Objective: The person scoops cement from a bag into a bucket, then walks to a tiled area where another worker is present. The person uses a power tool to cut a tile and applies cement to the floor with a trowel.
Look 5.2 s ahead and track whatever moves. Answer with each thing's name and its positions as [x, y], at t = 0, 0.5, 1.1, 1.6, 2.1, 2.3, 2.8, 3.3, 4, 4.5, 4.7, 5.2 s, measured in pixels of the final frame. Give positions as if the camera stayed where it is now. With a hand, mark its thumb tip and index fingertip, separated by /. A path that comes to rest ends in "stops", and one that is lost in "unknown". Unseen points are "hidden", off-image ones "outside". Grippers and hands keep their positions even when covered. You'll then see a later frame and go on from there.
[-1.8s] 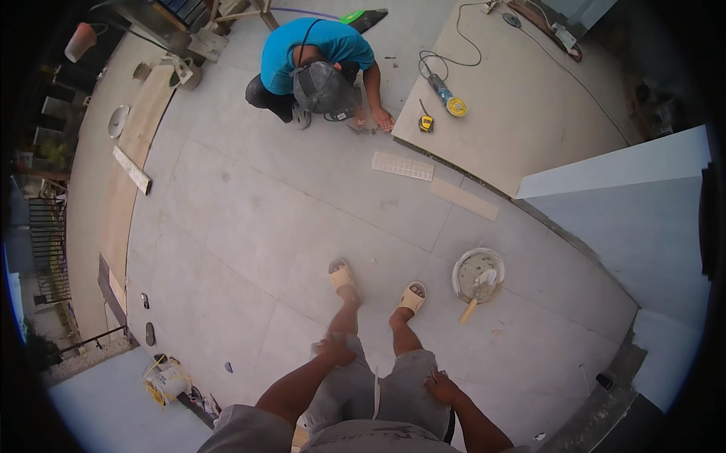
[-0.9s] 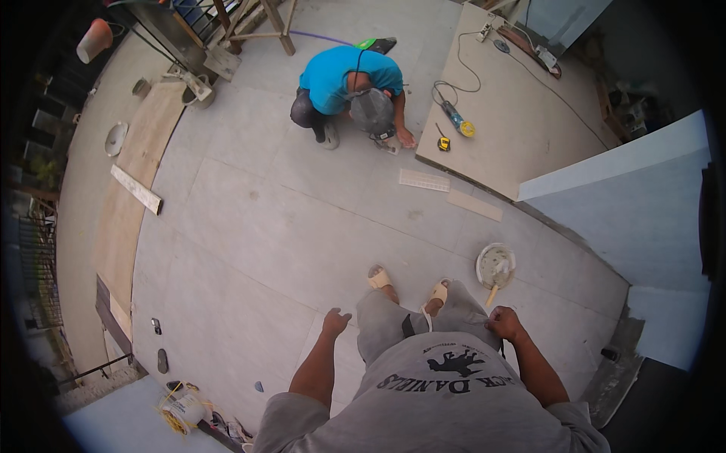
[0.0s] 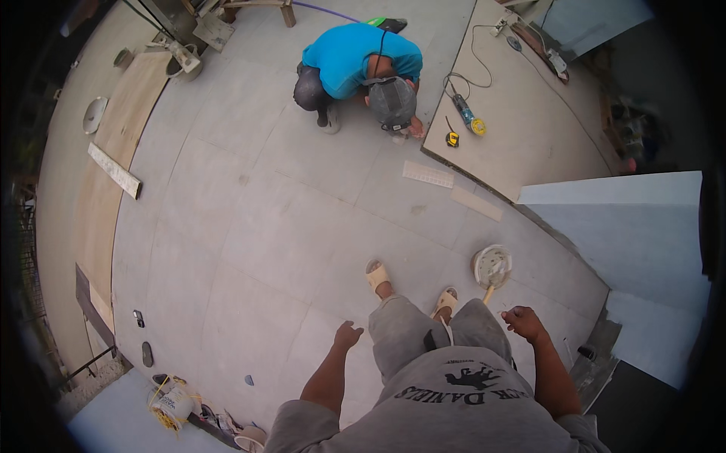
teal corded angle grinder with yellow disc: [467, 114] [467, 114] [467, 114] [467, 114] [467, 114] [467, 114] [467, 114] [467, 114] [462, 111] [466, 114] [482, 125] [515, 175]
left hand: [362, 329]/[350, 324] [358, 303]/[346, 291] [405, 306]/[387, 289] [417, 295]/[397, 280] [405, 265]/[380, 258] [407, 261]/[380, 253] [375, 268]/[358, 264] [430, 197]/[426, 186] [451, 102]/[461, 98] [455, 107]/[465, 105] [470, 122]/[479, 115] [504, 183]/[504, 166]
right hand: [504, 315]/[507, 322] [472, 329]/[477, 331] [471, 319]/[473, 321] [470, 319]/[471, 323] [460, 307]/[463, 314] [463, 303]/[463, 313] [436, 325]/[436, 333] [461, 231]/[461, 233] [477, 163]/[486, 163] unknown

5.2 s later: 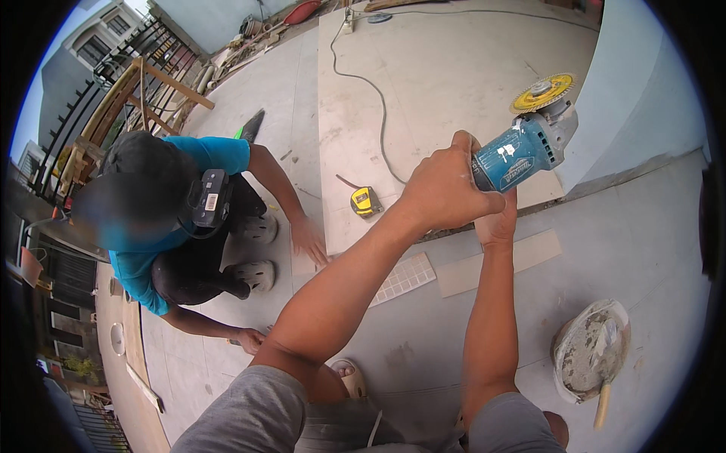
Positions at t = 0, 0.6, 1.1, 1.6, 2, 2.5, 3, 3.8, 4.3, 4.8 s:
teal corded angle grinder with yellow disc: [508, 156] [543, 263] [531, 277] [531, 267] [522, 267] [484, 293] [480, 298] [501, 290] [499, 276] [505, 267]
left hand: [499, 204]/[471, 162] [525, 295]/[501, 260] [398, 235]/[396, 222] [299, 259]/[294, 253] [334, 298]/[327, 292] [452, 335]/[448, 322] [451, 344]/[449, 326] [471, 341]/[466, 327] [501, 320]/[480, 295] [509, 287]/[486, 272]
right hand: [517, 179]/[495, 161] [539, 267]/[522, 252] [544, 268]/[516, 263] [543, 261]/[522, 251] [521, 265]/[502, 254] [476, 295]/[479, 281] [472, 296]/[468, 289] [492, 289]/[486, 288] [494, 278]/[488, 275] [501, 267]/[493, 267]

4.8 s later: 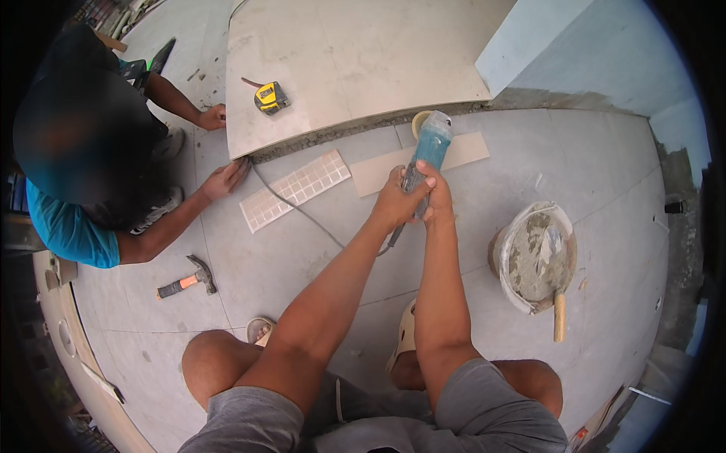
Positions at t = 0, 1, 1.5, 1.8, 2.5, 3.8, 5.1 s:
teal corded angle grinder with yellow disc: [427, 161] [425, 154] [423, 153] [420, 152] [415, 154] [392, 157] [374, 161]
left hand: [434, 181]/[406, 171] [433, 168]/[412, 166] [430, 167]/[410, 166] [428, 166]/[406, 164] [423, 168]/[399, 165] [400, 173]/[376, 171] [381, 180]/[359, 177]
right hand: [422, 163]/[413, 165] [420, 148]/[408, 154] [418, 146]/[405, 152] [416, 146]/[402, 153] [411, 147]/[397, 155] [387, 153]/[378, 159] [369, 158]/[358, 166]

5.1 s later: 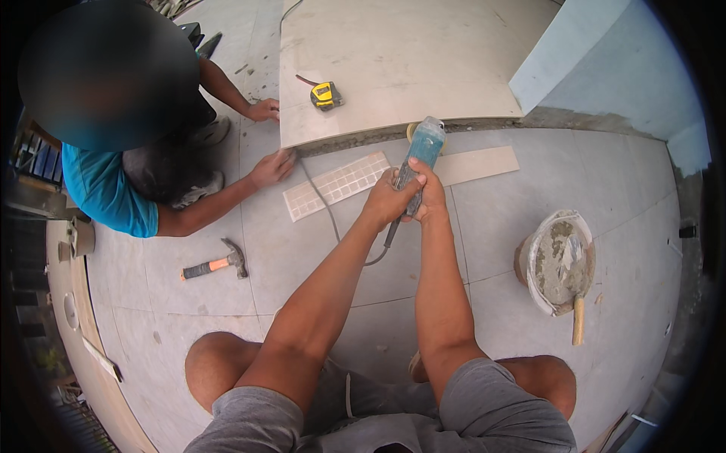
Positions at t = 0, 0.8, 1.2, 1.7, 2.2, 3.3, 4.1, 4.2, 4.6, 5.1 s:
teal corded angle grinder with yellow disc: [419, 162] [406, 165] [398, 166] [400, 165] [396, 164] [382, 167] [366, 173] [366, 173] [358, 171] [351, 173]
left hand: [428, 177]/[403, 176] [411, 182]/[393, 180] [404, 184]/[386, 181] [406, 183]/[387, 181] [402, 181]/[385, 182] [388, 183]/[371, 184] [369, 191]/[355, 190] [369, 191]/[355, 190] [361, 188]/[349, 188] [353, 189]/[344, 192]
right hand: [414, 160]/[402, 166] [401, 163]/[390, 171] [393, 165]/[384, 171] [394, 164]/[385, 169] [389, 163]/[381, 169] [377, 165]/[371, 171] [358, 172]/[353, 179] [358, 172]/[353, 179] [352, 170]/[346, 177] [344, 172]/[339, 180]

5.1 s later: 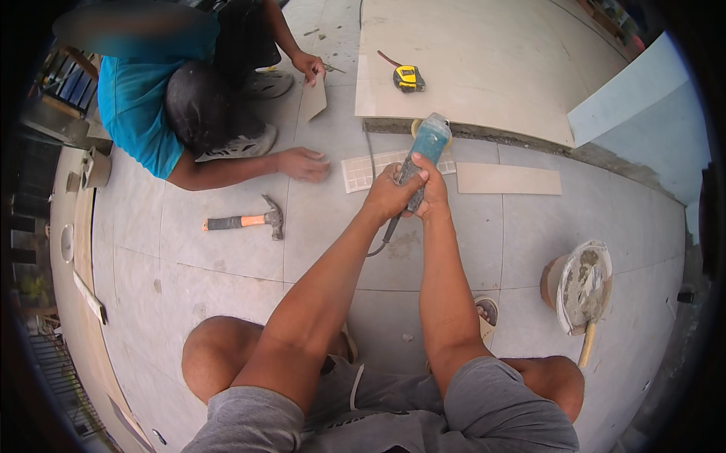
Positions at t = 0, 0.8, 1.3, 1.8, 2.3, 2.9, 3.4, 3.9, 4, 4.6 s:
teal corded angle grinder with yellow disc: [423, 157] [411, 157] [412, 158] [401, 157] [392, 157] [379, 156] [386, 157] [373, 157] [370, 158] [401, 156]
left hand: [427, 173]/[409, 174] [417, 174]/[400, 173] [417, 175]/[402, 175] [404, 176]/[388, 173] [396, 174]/[384, 176] [385, 174]/[371, 175] [388, 174]/[374, 174] [375, 175]/[362, 174] [374, 174]/[361, 175] [404, 176]/[389, 173]
right hand: [417, 155]/[407, 161] [405, 155]/[397, 162] [407, 157]/[398, 162] [394, 157]/[385, 163] [387, 157]/[379, 164] [374, 156]/[366, 163] [378, 157]/[371, 164] [365, 157]/[358, 163] [363, 158]/[357, 164] [396, 156]/[387, 163]

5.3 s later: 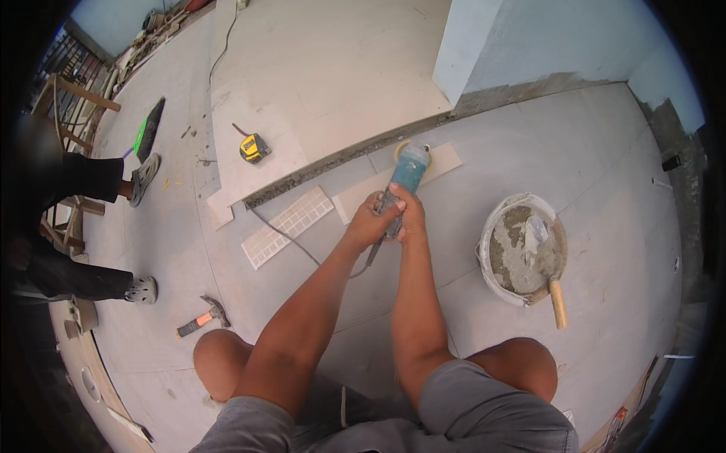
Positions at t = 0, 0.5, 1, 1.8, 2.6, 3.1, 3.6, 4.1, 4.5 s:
teal corded angle grinder with yellow disc: [402, 185] [438, 167] [446, 158] [442, 151] [441, 149] [439, 149] [428, 151] [420, 154] [414, 156]
left hand: [405, 203]/[390, 197] [442, 181]/[426, 176] [447, 178]/[428, 168] [447, 166]/[431, 160] [445, 162]/[427, 160] [442, 161]/[430, 163] [432, 162]/[417, 164] [426, 166]/[409, 166] [416, 167]/[404, 170]
right hand: [395, 186]/[390, 190] [432, 166]/[427, 171] [441, 160]/[434, 165] [439, 149]/[430, 154] [437, 146]/[429, 151] [435, 146]/[427, 151] [424, 149]/[417, 154] [416, 152]/[408, 158] [410, 154]/[402, 160]

